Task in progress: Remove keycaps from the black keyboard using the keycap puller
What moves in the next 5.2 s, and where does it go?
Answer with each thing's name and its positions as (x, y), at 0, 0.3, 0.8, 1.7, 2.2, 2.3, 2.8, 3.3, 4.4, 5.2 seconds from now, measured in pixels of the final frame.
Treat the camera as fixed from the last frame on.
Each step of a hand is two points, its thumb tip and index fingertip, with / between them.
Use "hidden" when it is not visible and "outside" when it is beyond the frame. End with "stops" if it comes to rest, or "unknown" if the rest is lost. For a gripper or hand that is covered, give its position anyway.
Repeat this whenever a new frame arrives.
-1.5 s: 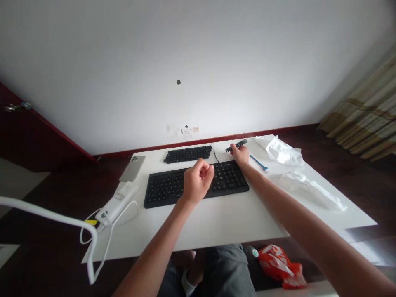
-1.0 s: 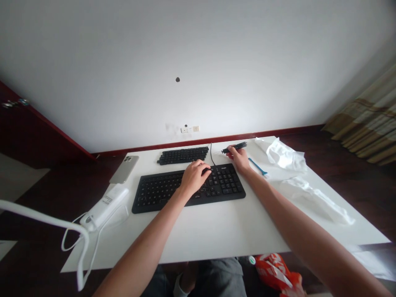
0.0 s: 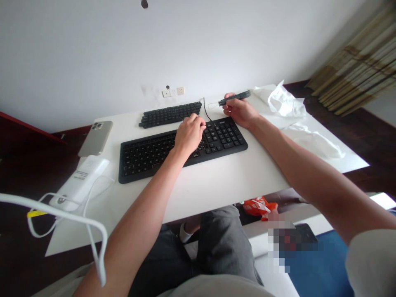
dark keycap puller with wire loop: (235, 98) (235, 97) (235, 97) (235, 97) (236, 98) (236, 98) (235, 97) (235, 97) (233, 98) (227, 110)
right hand: (226, 103)/(229, 99) (227, 97)/(228, 99) (227, 94)/(227, 98) (227, 93)/(226, 99) (228, 95)/(229, 100) (228, 94)/(228, 100) (227, 96)/(223, 100) (227, 97)/(224, 101) (223, 105)/(221, 109) (213, 120)/(212, 120)

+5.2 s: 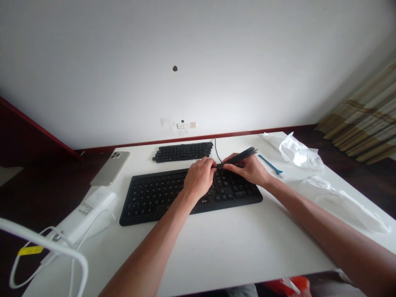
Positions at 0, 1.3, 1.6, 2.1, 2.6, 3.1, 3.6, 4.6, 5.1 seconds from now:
dark keycap puller with wire loop: (239, 158) (232, 152) (233, 151) (234, 149) (244, 149) (231, 165) (198, 150) stops
small black keycap: hidden hidden hidden hidden hidden hidden hidden (235, 152) (229, 148)
left hand: (214, 168)/(216, 167) (215, 168)/(216, 166) (215, 168)/(217, 166) (215, 168)/(217, 168) (215, 169)/(218, 167) (222, 171)/(227, 151) (203, 153)/(204, 150) stops
right hand: (224, 166)/(223, 164) (217, 163)/(224, 167) (218, 161)/(224, 166) (220, 159)/(225, 164) (227, 154)/(227, 156) (219, 175)/(216, 166) (220, 167)/(210, 163) (236, 153)/(235, 151) (226, 144)/(225, 144)

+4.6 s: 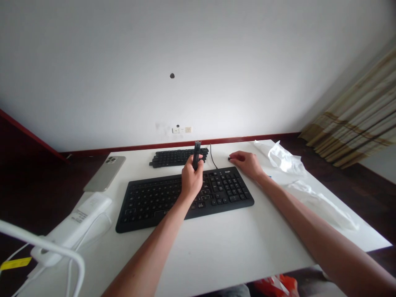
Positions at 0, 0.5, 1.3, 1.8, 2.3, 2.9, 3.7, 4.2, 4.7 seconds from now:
dark keycap puller with wire loop: (196, 156) (195, 156) (197, 156) (196, 156) (201, 157) (233, 153) (236, 156) stops
small black keycap: (230, 158) (223, 154) (215, 147) stops
left hand: (201, 161)/(203, 158) (199, 160)/(201, 157) (201, 161)/(203, 158) (201, 161)/(203, 158) (203, 164)/(202, 157) (206, 170)/(209, 163) (213, 175)/(216, 174) stops
right hand: (230, 159)/(229, 157) (221, 150)/(220, 150) (217, 149)/(216, 146) (216, 149)/(216, 146) (216, 155)/(214, 148) (228, 149)/(228, 154) (228, 153)/(228, 161) (227, 153)/(225, 161) (226, 157)/(226, 162)

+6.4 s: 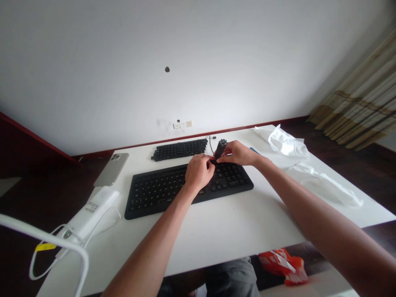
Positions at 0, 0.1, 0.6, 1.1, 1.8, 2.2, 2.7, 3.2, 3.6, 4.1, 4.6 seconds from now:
dark keycap puller with wire loop: (220, 150) (219, 149) (218, 145) (212, 145) (204, 146) (188, 148) stops
left hand: (210, 162)/(215, 161) (211, 162)/(214, 161) (213, 161)/(214, 162) (213, 162)/(213, 163) (212, 153)/(209, 150) (195, 144)/(199, 151) stops

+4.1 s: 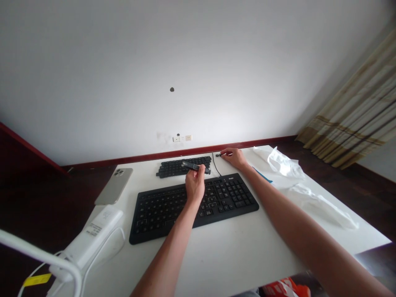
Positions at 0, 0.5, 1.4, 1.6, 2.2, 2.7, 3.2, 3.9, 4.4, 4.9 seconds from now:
dark keycap puller with wire loop: (196, 167) (196, 168) (200, 174) (199, 175) (199, 174) (200, 173) (200, 172) (201, 171) (205, 168) (214, 165)
left hand: (203, 166)/(205, 171) (204, 165)/(205, 170) (205, 170)/(208, 177) (205, 171)/(209, 178) (204, 170)/(209, 177) (206, 170)/(208, 176) (207, 169)/(208, 175) (208, 168)/(211, 174) (205, 168)/(209, 180) (215, 173)/(216, 182)
right hand: (223, 156)/(221, 154) (221, 155)/(220, 154) (229, 150)/(230, 152) (229, 149)/(230, 152) (229, 150)/(230, 152) (231, 149)/(231, 151) (231, 150)/(231, 151) (232, 150)/(233, 151) (227, 147)/(226, 150) (213, 172)/(207, 174)

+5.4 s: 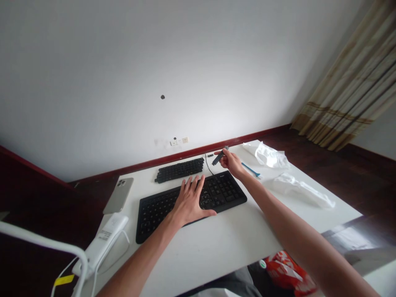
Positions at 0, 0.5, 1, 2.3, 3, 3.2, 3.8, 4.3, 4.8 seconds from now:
dark keycap puller with wire loop: (220, 157) (229, 154) (227, 157) (216, 164) (211, 169) (213, 169) (219, 167) (220, 157) (200, 173)
left hand: (216, 213)/(205, 176) (206, 222)/(208, 182) (204, 222)/(206, 183) (217, 215)/(218, 191) (220, 212)/(221, 191) (220, 212)/(221, 191) (220, 212)/(221, 192) (221, 212)/(221, 188) (199, 186)/(196, 169)
right hand: (223, 148)/(218, 156) (223, 152)/(226, 154) (216, 157)/(213, 158) (209, 174)/(209, 175) (208, 180)/(207, 181) (209, 180)/(207, 181) (214, 179)/(211, 179) (210, 163)/(209, 162) (197, 189)/(197, 178)

